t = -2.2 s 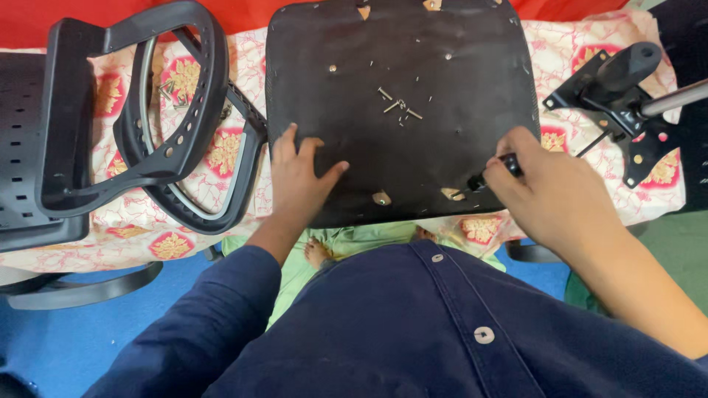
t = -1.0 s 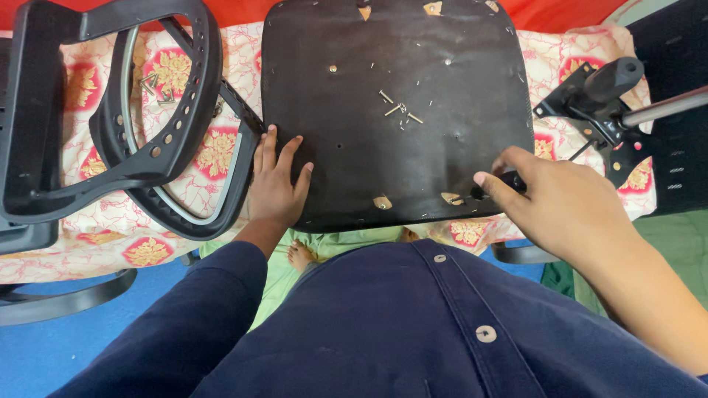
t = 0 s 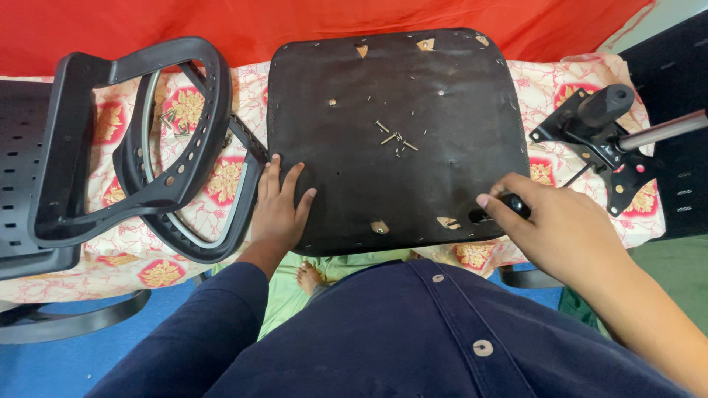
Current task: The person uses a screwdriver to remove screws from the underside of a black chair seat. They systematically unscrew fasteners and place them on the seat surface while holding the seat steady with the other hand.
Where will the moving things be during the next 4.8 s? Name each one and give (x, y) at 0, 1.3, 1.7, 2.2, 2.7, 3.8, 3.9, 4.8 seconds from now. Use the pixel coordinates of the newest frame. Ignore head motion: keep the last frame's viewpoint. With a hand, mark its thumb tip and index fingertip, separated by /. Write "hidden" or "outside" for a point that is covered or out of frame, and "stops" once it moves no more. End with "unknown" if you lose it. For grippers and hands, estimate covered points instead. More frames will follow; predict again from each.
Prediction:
black-handled screwdriver: (493, 211) (493, 208) (491, 209) (498, 202) (491, 206) (486, 198) (486, 200) (491, 202)
right hand: (482, 208)/(499, 202) (476, 211)/(501, 196) (481, 208)/(497, 196) (496, 209)/(507, 186) (491, 215)/(501, 186) (496, 197)/(495, 180) (497, 184)/(489, 181) (526, 177)/(502, 174)

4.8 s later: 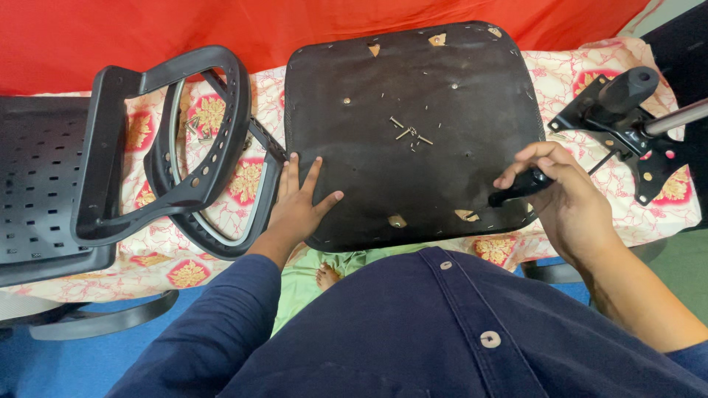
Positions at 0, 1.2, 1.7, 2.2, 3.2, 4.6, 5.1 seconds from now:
right hand: (546, 164)/(521, 162) (530, 157)/(507, 175) (521, 160)/(511, 169) (527, 162)/(509, 170) (518, 159)/(496, 171) (532, 154)/(527, 158) (517, 169)/(507, 161)

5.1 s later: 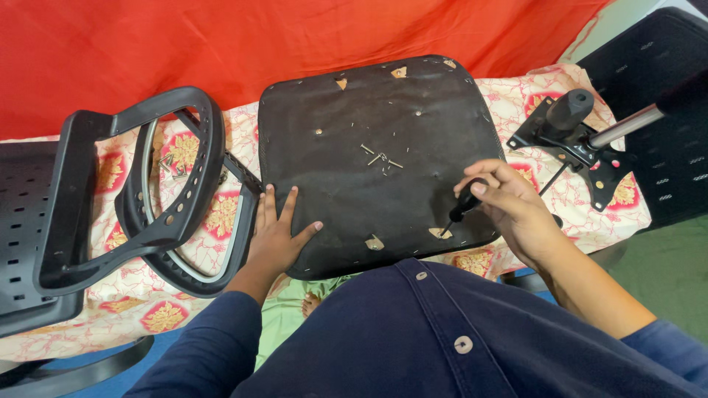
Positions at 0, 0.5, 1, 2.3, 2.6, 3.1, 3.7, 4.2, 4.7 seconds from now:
black-handled screwdriver: (464, 206) (468, 208) (464, 210) (449, 212) (451, 213) (463, 214) (459, 207) (461, 202) (456, 206)
left hand: (321, 227)/(293, 186) (321, 228)/(294, 188) (323, 229)/(292, 190) (321, 232)/(292, 207) (310, 220)/(293, 211) (319, 223)/(300, 224) (332, 231)/(301, 213) stops
right hand: (479, 186)/(469, 179) (489, 191)/(467, 195) (486, 191)/(467, 189) (461, 194)/(445, 187) (469, 192)/(446, 199) (475, 190)/(472, 191) (483, 195)/(482, 180) (489, 184)/(469, 183) (474, 184)/(461, 183)

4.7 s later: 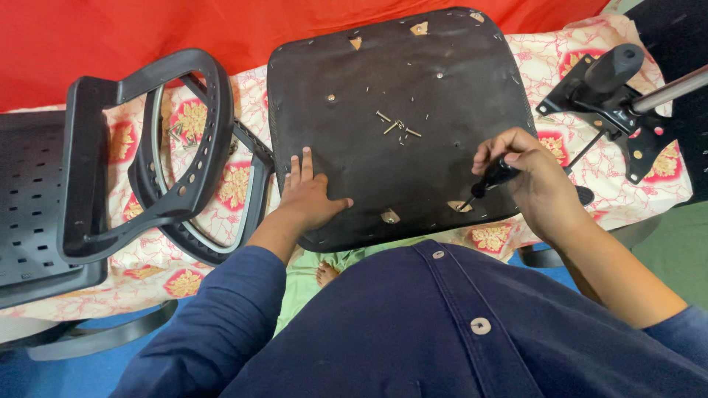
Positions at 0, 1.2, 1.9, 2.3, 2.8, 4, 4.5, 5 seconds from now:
black-handled screwdriver: (490, 180) (494, 186) (485, 186) (476, 183) (475, 179) (490, 170) (486, 175) (481, 176)
right hand: (513, 157)/(497, 156) (515, 152)/(497, 160) (497, 160)/(485, 158) (485, 149)/(468, 168) (487, 137)/(472, 156) (509, 119)/(489, 148) (502, 130)/(485, 159) (500, 145)/(480, 157)

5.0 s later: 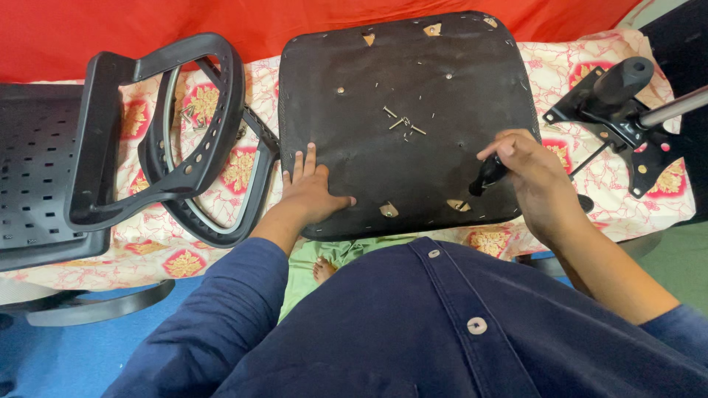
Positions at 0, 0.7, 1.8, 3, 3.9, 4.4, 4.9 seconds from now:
black-handled screwdriver: (487, 177) (497, 187) (481, 177) (473, 179) (490, 176) (475, 176) (485, 184)
right hand: (507, 145)/(486, 157) (516, 159)/(497, 179) (493, 149)/(488, 156) (483, 165)/(470, 163) (509, 149)/(490, 159) (489, 148)/(480, 155) (492, 166)/(489, 167)

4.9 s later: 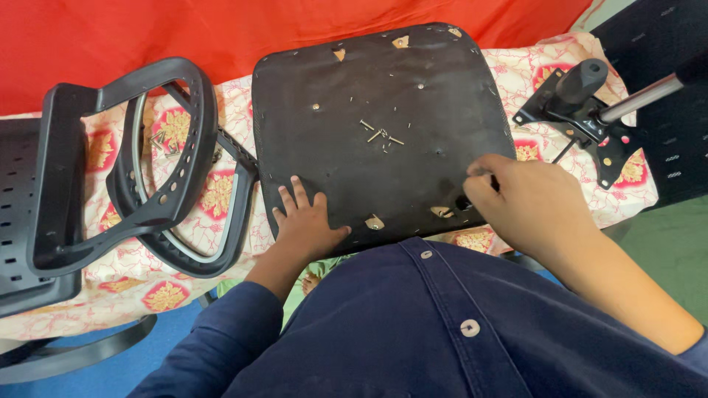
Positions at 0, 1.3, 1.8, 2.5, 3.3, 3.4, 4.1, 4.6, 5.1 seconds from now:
black-handled screwdriver: (471, 197) (490, 191) (492, 194) (491, 191) (491, 190) (490, 192) stops
left hand: (348, 231)/(319, 203) (333, 197)/(320, 166) (326, 197)/(314, 168) stops
right hand: (477, 180)/(474, 179) (478, 184)/(494, 189) (481, 198)/(507, 179) (477, 195)/(503, 175) (481, 192)/(505, 172) (479, 198)/(503, 174) (466, 195)/(488, 192) (472, 202)/(498, 185) (472, 205)/(496, 181)

